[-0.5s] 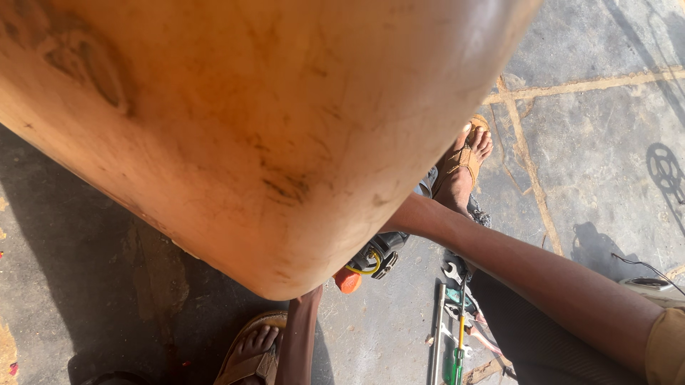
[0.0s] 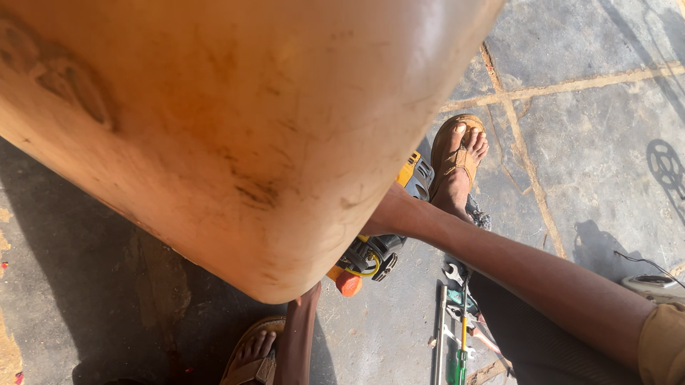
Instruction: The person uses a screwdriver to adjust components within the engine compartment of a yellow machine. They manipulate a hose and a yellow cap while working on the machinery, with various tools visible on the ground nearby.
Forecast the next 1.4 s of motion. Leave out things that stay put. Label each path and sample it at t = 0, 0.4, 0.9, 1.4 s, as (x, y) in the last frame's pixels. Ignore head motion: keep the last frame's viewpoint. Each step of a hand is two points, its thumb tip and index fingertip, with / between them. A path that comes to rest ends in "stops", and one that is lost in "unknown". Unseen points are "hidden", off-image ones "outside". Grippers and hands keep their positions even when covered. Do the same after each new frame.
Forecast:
thin yellow hose: hidden hidden (347, 229) (306, 255)
left hand: (322, 243)/(304, 227) (308, 240)/(284, 224) (327, 240)/(315, 212) (326, 217)/(317, 209)
right hand: (338, 217)/(328, 198) (338, 222)/(330, 202) (345, 237)/(318, 216) (335, 263)/(331, 255)

